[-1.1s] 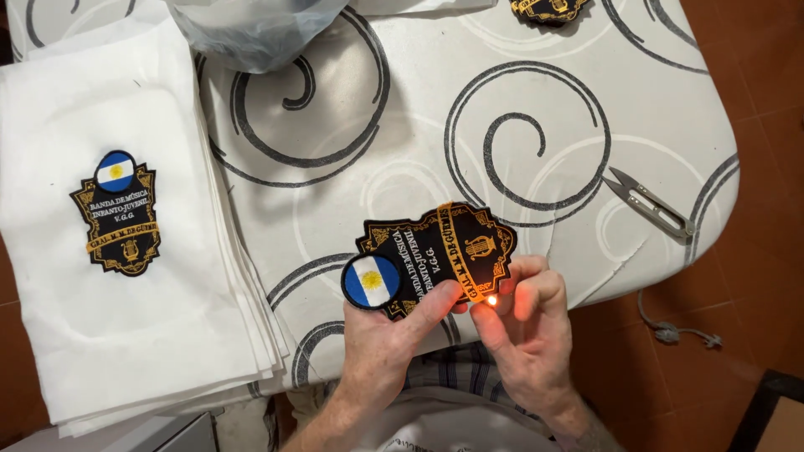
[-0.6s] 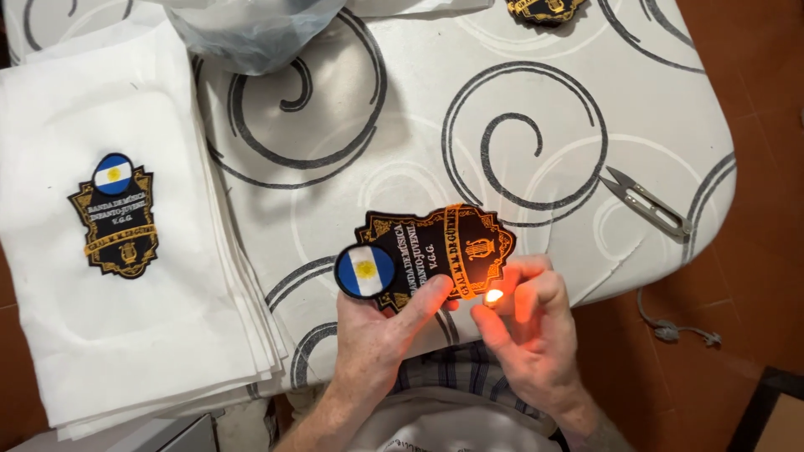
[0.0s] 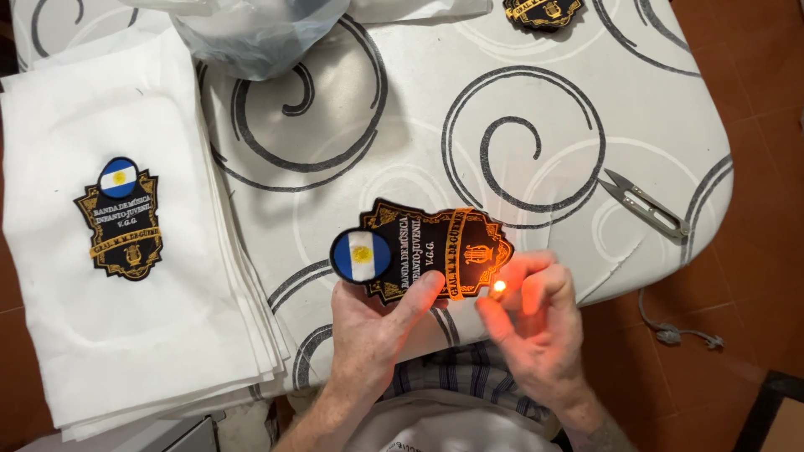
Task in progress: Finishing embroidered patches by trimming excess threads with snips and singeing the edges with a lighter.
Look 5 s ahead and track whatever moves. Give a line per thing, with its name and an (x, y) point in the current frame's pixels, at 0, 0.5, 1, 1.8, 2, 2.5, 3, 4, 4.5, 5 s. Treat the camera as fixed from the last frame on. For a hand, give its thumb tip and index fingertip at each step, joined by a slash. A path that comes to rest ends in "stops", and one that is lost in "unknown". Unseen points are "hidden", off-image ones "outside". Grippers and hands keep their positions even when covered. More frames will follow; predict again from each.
black and gold embroidered patch with flag: (422, 254) (426, 243) (425, 234) (430, 232) (430, 233) (436, 241) (444, 252) (447, 265) (451, 272) (465, 251)
small lighter: (504, 296) (495, 297) (491, 304) (494, 296) (487, 298) (483, 304) (491, 298) (505, 294) (560, 291) (561, 300)
left hand: (437, 274)/(437, 258) (434, 269)/(427, 254) (423, 261)/(419, 249) (421, 255)/(425, 225) (418, 255)/(424, 224) (420, 256)/(430, 242) (425, 259)/(433, 259) (433, 264)/(440, 267) (440, 271)/(437, 246) (466, 302)/(461, 285)
right hand: (485, 307)/(524, 312) (481, 304)/(524, 310) (475, 312)/(516, 317) (472, 311)/(515, 323) (474, 311)/(515, 321) (471, 311)/(510, 321) (476, 309)/(516, 320) (493, 302)/(529, 313) (514, 272)/(511, 264) (543, 279)/(532, 273)

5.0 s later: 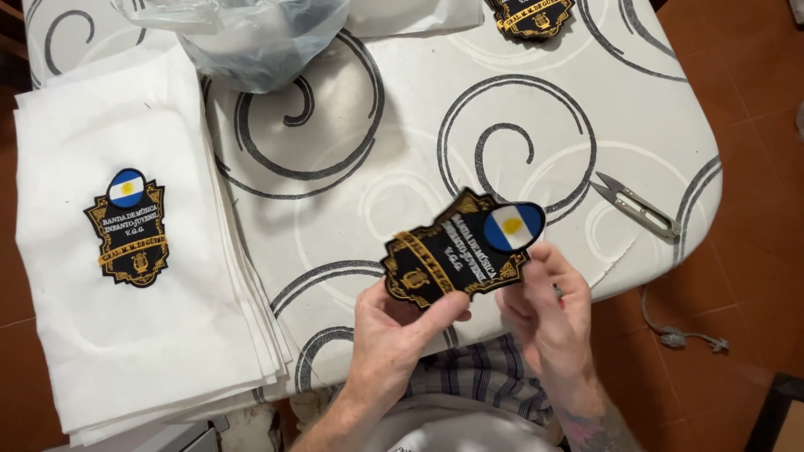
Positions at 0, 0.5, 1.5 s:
small lighter: (553, 294) (521, 314) (533, 338)
left hand: (461, 297)/(456, 281) (440, 280)/(447, 270) (452, 289)/(453, 275)
right hand: (535, 273)/(526, 269) (503, 317)/(540, 338) (490, 318)/(510, 305)

